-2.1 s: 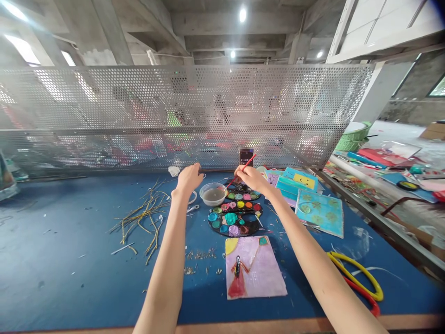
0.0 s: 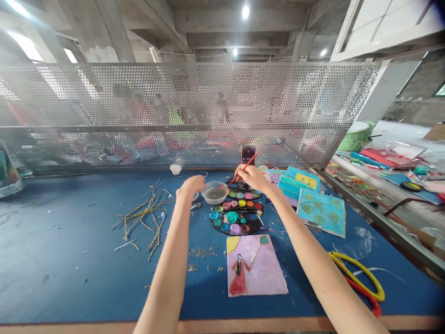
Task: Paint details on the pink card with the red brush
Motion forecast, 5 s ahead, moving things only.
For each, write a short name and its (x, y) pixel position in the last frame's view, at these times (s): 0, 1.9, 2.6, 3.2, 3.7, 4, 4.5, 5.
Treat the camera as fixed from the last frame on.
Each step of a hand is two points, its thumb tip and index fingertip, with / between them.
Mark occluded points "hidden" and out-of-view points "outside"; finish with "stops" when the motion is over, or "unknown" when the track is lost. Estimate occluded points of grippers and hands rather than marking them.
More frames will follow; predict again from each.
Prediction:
red paintbrush: (242, 170) (249, 166) (250, 164) (255, 160) (258, 159) (261, 159) (265, 158) (277, 154)
clear plastic water bowl: (215, 193) (215, 193) (215, 193) (214, 192) (208, 188) (202, 186) (193, 185) (185, 184)
right hand: (239, 170)/(238, 177) (245, 165)/(244, 172) (247, 162)/(245, 170) (249, 159)/(248, 165) (253, 157)/(251, 164) (257, 156)/(254, 163) (261, 155)/(259, 162) (271, 152)/(267, 158)

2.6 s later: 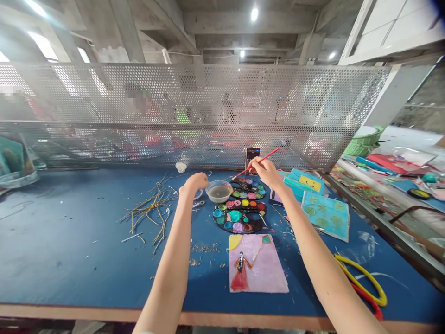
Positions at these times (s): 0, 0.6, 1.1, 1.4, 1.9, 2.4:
red paintbrush: (255, 163) (260, 160) (263, 160) (266, 159) (270, 158) (282, 155)
clear plastic water bowl: (219, 191) (219, 191) (212, 187) (206, 184) (198, 183) (191, 182)
left hand: (212, 185)/(208, 184) (213, 183)/(210, 185) (206, 181)/(202, 182) (199, 180)/(195, 181) (189, 180)/(184, 180) (183, 180)/(177, 181)
right hand: (251, 162)/(249, 169) (255, 158)/(252, 165) (258, 157)/(256, 164) (262, 156)/(259, 163) (266, 155)/(264, 162) (276, 153)/(272, 159)

